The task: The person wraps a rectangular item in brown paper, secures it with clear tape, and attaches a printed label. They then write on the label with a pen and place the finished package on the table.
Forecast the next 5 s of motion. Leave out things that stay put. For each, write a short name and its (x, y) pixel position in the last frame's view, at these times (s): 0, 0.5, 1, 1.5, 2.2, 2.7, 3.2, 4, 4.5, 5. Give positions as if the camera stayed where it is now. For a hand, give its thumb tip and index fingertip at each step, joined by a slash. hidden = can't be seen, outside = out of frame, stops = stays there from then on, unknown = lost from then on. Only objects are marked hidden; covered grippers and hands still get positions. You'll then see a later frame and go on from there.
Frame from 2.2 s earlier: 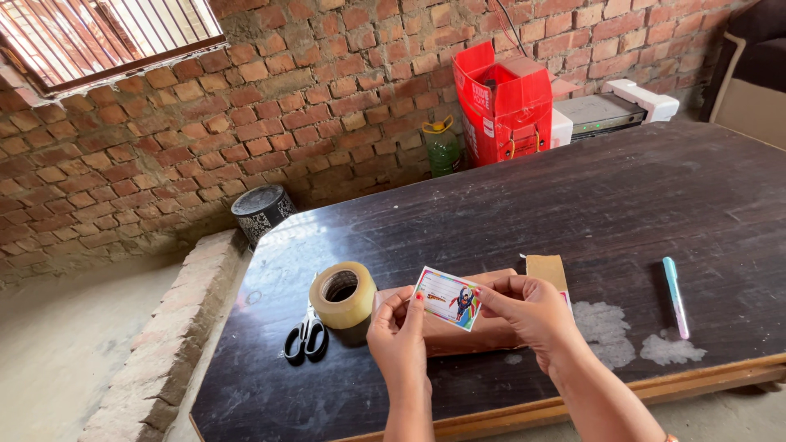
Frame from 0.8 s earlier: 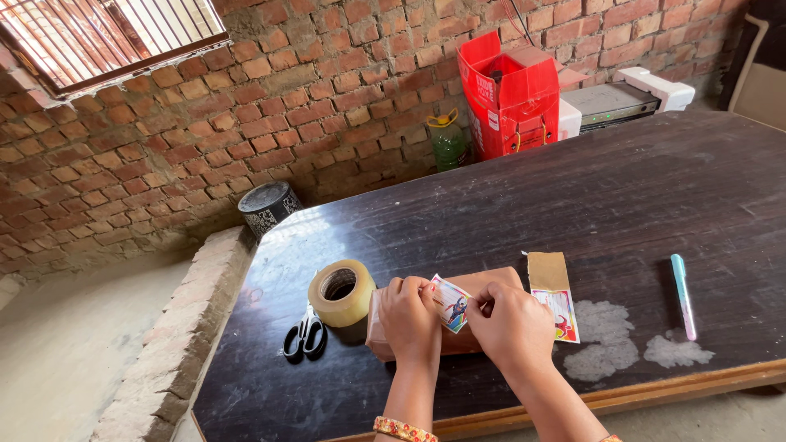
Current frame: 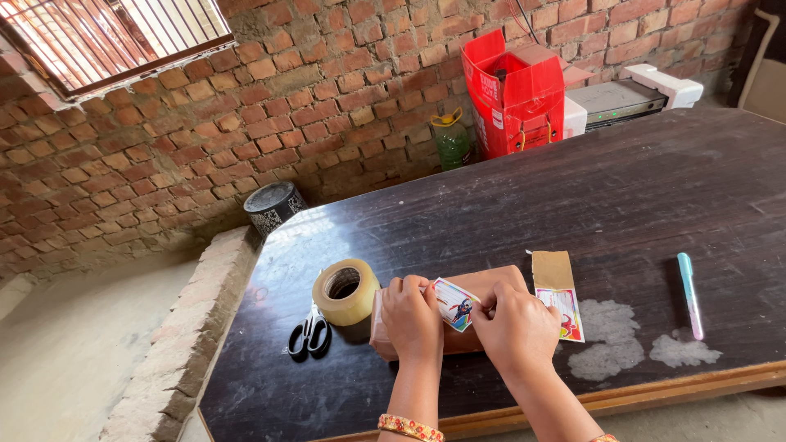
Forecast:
blue and pink pen: (690, 296) (690, 296) (690, 296) (690, 296) (690, 296) (690, 296) (690, 296) (690, 296) (690, 296) (675, 281)
left hand: (428, 284)/(424, 287) (448, 311)/(451, 276) (464, 316)/(445, 276) (454, 328)/(452, 278) (439, 341)/(405, 274) (449, 318)/(451, 279) (454, 327)/(432, 276) (525, 284)/(502, 262) (614, 268)/(605, 249) (680, 302)/(663, 284)
right hand: (477, 308)/(490, 315) (449, 320)/(460, 287) (443, 333)/(480, 291) (431, 336)/(463, 294) (436, 341)/(480, 299) (429, 347)/(463, 296) (439, 338)/(470, 300) (538, 292)/(535, 263) (633, 259)/(629, 239) (701, 259)/(700, 255)

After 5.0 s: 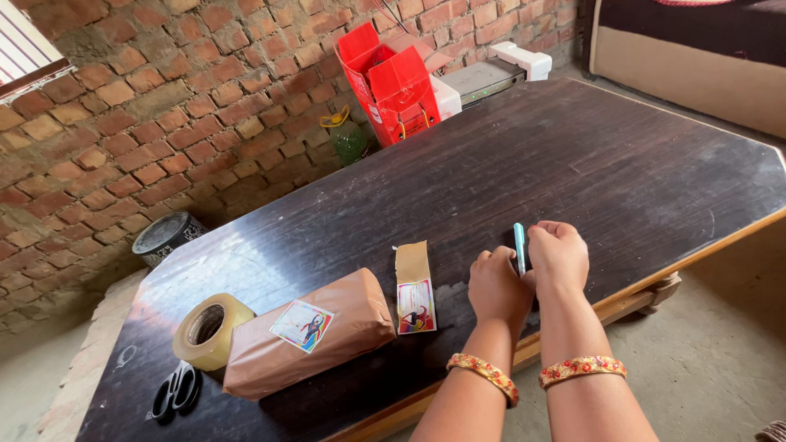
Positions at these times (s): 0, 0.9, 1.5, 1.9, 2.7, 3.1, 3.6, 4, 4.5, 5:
blue and pink pen: (521, 258) (477, 254) (395, 281) (314, 281) (292, 291) (291, 279) (240, 282) (262, 314) (268, 322) (265, 312)
light blue pen cap: (518, 236) (487, 231) (416, 249) (360, 278) (337, 291) (338, 277) (370, 256) (336, 280) (335, 281) (327, 287)
left hand: (527, 276)/(513, 262) (476, 269)/(467, 261) (393, 289)/(385, 284) (336, 277)/(336, 268) (307, 285)/(317, 291) (299, 272)/(315, 278) (254, 272)/(268, 281) (276, 302)/(284, 289) (278, 309)/(289, 298) (287, 294)/(287, 291)
right hand: (536, 234)/(539, 229) (481, 236)/(492, 236) (414, 249)/(417, 242) (367, 274)/(363, 279) (336, 292)/(335, 292) (344, 278)/(343, 279) (373, 256)/(370, 256) (336, 307)/(327, 298) (322, 345)/(328, 299) (311, 344)/(312, 302)

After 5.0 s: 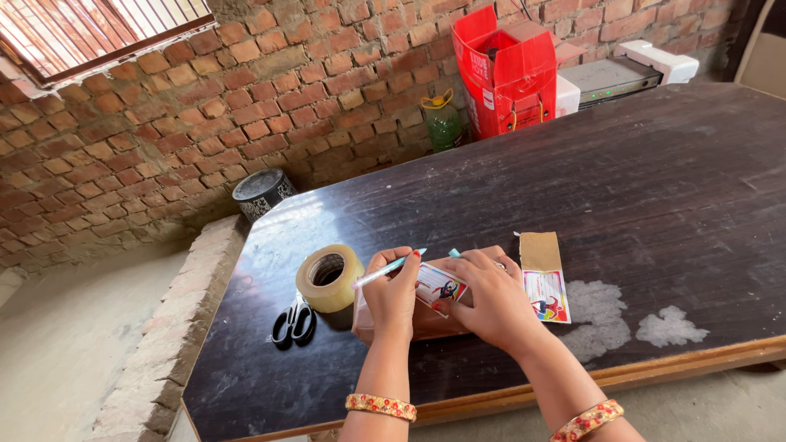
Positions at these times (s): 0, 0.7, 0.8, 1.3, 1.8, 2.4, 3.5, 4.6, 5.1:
blue and pink pen: (391, 266) (379, 252) (378, 251) (384, 256) (379, 255) (380, 262) (380, 276) stops
light blue pen cap: (454, 253) (444, 268) (444, 267) (444, 270) (449, 268) (462, 255) (463, 253) (448, 259) (449, 259)
brown paper-wrapped package: (435, 300) (430, 299) (430, 300) (430, 300) (429, 291) (419, 281) (425, 275) stops
left hand: (415, 253)/(411, 251) (416, 260)/(414, 254) (418, 261)/(414, 255) (419, 262)/(411, 263) (418, 263)/(413, 262) (421, 263)/(417, 266) (423, 270)/(416, 272) stops
right hand: (438, 305)/(442, 265) (427, 306)/(438, 274) (427, 306)/(438, 274) (428, 305)/(437, 271) (430, 305)/(439, 269) (447, 317)/(456, 261) (445, 318)/(456, 250) (442, 313)/(433, 257) (444, 312)/(435, 257)

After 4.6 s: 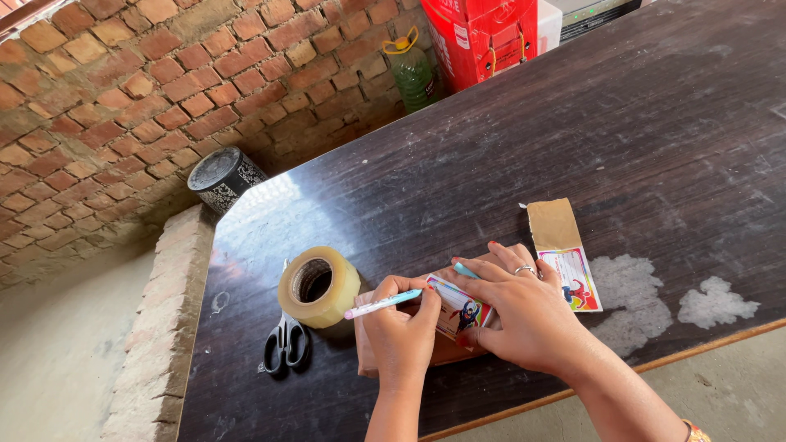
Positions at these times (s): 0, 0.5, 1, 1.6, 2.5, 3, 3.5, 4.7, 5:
right hand: (468, 339)/(445, 269) (470, 337)/(448, 269) (481, 330)/(448, 270) (487, 327)/(448, 270) stops

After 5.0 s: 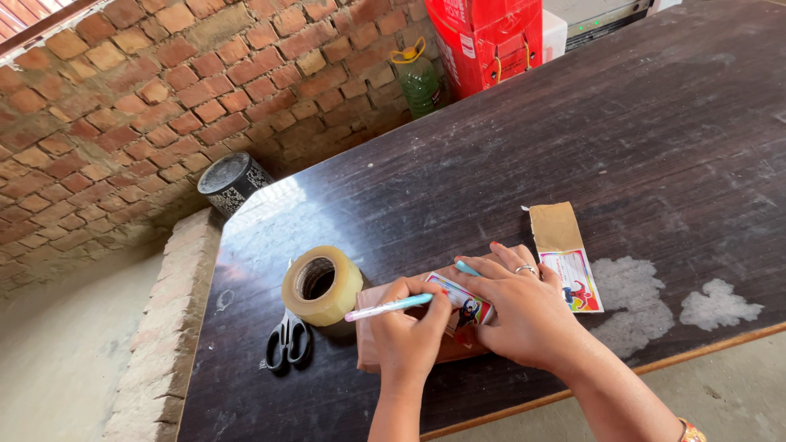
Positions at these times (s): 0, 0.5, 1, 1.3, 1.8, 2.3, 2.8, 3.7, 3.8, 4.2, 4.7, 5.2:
left hand: (443, 293)/(438, 294) (424, 278)/(422, 274) (434, 293)/(431, 292) (435, 292)/(432, 293) (437, 292)/(435, 290) (438, 294)/(435, 295) (440, 294)/(437, 296) stops
right hand: (487, 325)/(450, 269) (459, 341)/(449, 270) (471, 332)/(444, 269) (473, 331)/(444, 269) (478, 328)/(444, 269) (483, 325)/(443, 268) (480, 326)/(444, 269) (486, 326)/(444, 269) (486, 325)/(444, 269) (486, 325)/(445, 270) (483, 328)/(445, 270) (471, 331)/(444, 268)

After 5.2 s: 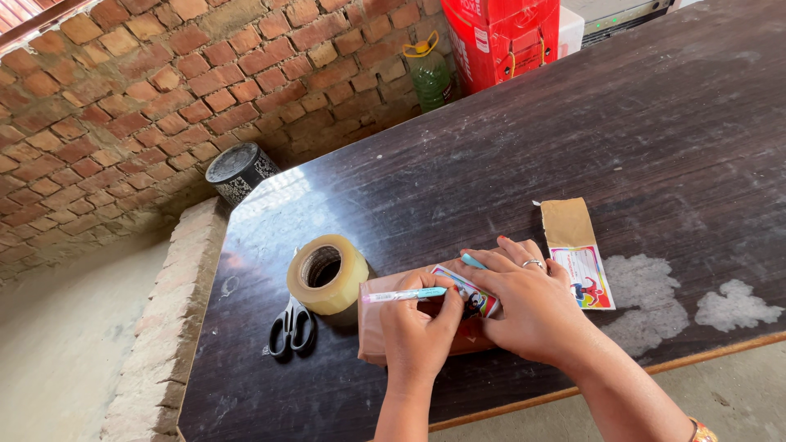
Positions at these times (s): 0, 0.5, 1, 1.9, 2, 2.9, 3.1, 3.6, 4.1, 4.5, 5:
blue and pink pen: (407, 295) (404, 296) (385, 295) (381, 291) (381, 290) (383, 290) stops
left hand: (455, 289)/(451, 287) (455, 289)/(450, 287) (439, 280)/(435, 281) (433, 284)/(426, 288) stops
right hand: (480, 325)/(454, 261) (485, 321)/(454, 260) (469, 325)/(455, 258) (463, 315)/(450, 274) stops

